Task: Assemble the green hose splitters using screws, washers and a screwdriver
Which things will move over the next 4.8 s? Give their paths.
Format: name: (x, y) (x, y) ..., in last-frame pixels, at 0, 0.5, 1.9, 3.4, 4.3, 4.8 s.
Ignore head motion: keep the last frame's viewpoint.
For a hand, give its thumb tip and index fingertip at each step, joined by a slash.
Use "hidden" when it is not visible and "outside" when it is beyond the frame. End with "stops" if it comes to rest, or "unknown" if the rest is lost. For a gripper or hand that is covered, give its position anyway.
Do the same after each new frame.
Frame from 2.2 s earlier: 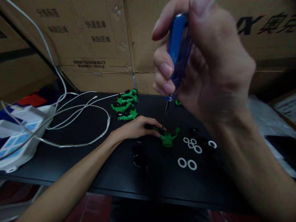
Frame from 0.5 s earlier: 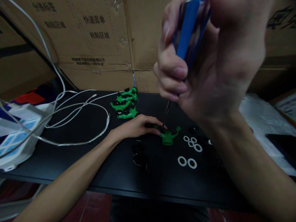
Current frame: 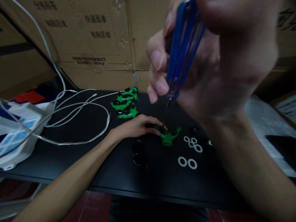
blue-handled screwdriver: (179, 67) (193, 68) (195, 55) hidden hidden (282, 151)
green hose splitter: (167, 136) (169, 134) (168, 136) (169, 134) (176, 127) (198, 110)
left hand: (161, 135)/(168, 130) (162, 136)/(168, 130) (162, 136)/(168, 130) (162, 135)/(169, 130) (168, 131)/(173, 123) (198, 143)/(200, 138)

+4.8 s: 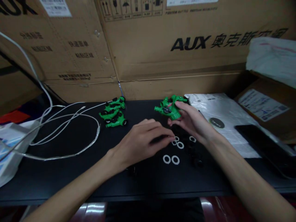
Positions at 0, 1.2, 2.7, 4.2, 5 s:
green hose splitter: (171, 112) (175, 113) (162, 121) (160, 125) (164, 125)
left hand: (171, 140)/(173, 135) (164, 118)/(162, 116) (158, 124)/(159, 120) (157, 123)/(157, 126) (164, 138)/(166, 124)
right hand: (174, 103)/(169, 108) (173, 107)/(175, 104) (157, 121)/(154, 127) (159, 123)/(155, 129) (163, 118)/(161, 125)

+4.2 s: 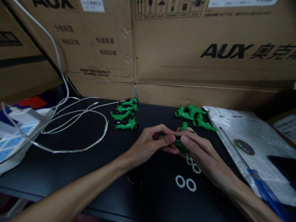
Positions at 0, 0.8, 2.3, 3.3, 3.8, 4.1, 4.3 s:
green hose splitter: (181, 139) (185, 141) (189, 126) (200, 129) (177, 146) (180, 151) (182, 153)
left hand: (178, 137)/(176, 139) (185, 157)/(190, 140) (171, 129)/(172, 124) (226, 180)/(219, 173) (180, 131)/(176, 129) (180, 134)/(180, 131) (181, 133)/(179, 135)
right hand: (181, 137)/(172, 143) (184, 131)/(179, 139) (185, 129)/(188, 114) (210, 115)/(191, 116) (176, 138)/(168, 133) (179, 134)/(170, 140) (178, 134)/(173, 144)

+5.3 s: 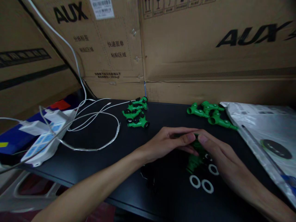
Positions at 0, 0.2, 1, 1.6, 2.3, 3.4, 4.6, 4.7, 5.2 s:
green hose splitter: (197, 152) (194, 151) (194, 153) (195, 143) (191, 133) (170, 126) (172, 127) (173, 127) (174, 134)
large white washer: (195, 181) (195, 181) (195, 181) (195, 181) (195, 181) (200, 178) (203, 139) (207, 131) (189, 128)
left hand: (199, 137)/(205, 130) (196, 136)/(202, 131) (196, 138)/(201, 135) (189, 126)/(189, 123) (180, 121)/(182, 118) (172, 114)/(175, 119) (173, 115)/(176, 121) (175, 115)/(178, 121) (178, 121)/(181, 122)
right hand: (196, 135)/(182, 137) (195, 136)/(178, 133) (194, 135)/(177, 134) (200, 129)/(187, 129) (198, 132)/(194, 123) (196, 184)/(194, 184) (201, 141)/(196, 140) (209, 128)/(202, 128) (190, 135)/(187, 120)

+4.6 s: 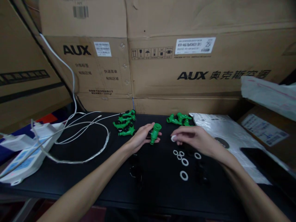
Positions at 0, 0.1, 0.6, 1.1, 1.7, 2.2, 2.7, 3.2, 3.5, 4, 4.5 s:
green hose splitter: (155, 133) (156, 133) (156, 138) (157, 141) (156, 141) (158, 140) (159, 136) (158, 132) (159, 132) (161, 135) (162, 133)
large white washer: (174, 138) (175, 131) (163, 130) (160, 135) (159, 134) (161, 139) (162, 138) (162, 134) stops
left hand: (155, 123)/(158, 128) (156, 123)/(159, 128) (158, 127)/(161, 129) (160, 131)/(163, 131) (159, 131)/(163, 131) (161, 134)/(159, 127) (162, 134)/(161, 129) (161, 133)/(161, 132) (158, 130)/(160, 129) (162, 135)/(160, 136) (163, 137)/(159, 137)
right hand: (172, 139)/(170, 140) (174, 129)/(172, 130) (165, 135)/(163, 125) (163, 140)/(161, 139) (164, 139)/(160, 139) (162, 140)/(163, 135) (160, 139)/(164, 137) (162, 137)/(164, 134) (163, 135)/(162, 131) (162, 136)/(163, 134) (163, 135)/(164, 132)

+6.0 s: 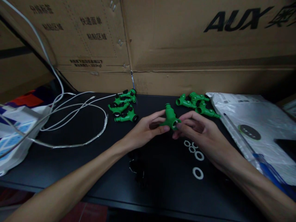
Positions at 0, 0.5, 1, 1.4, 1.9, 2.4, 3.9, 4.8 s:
green hose splitter: (170, 118) (171, 119) (154, 108) (160, 115) (161, 118) (158, 119) (161, 123) (162, 124)
large white washer: (175, 125) (177, 127) (159, 103) (166, 113) (167, 114) hidden hidden hidden
black threaded connector: hidden hidden (189, 139) (189, 139) (192, 129) (174, 120) (173, 123) (172, 125)
left hand: (172, 129)/(170, 110) (172, 129)/(170, 111) (157, 109)/(160, 104) (160, 109)/(165, 109) (161, 111)/(167, 113) (163, 114)/(165, 113) (166, 115)/(167, 121) (167, 116)/(167, 119)
right hand: (174, 125)/(178, 123) (173, 126)/(179, 127) (155, 192)/(145, 194) (176, 171)/(163, 164) (190, 131)/(187, 125) (174, 127)/(171, 116) (178, 131)/(172, 120) (173, 135)/(172, 121)

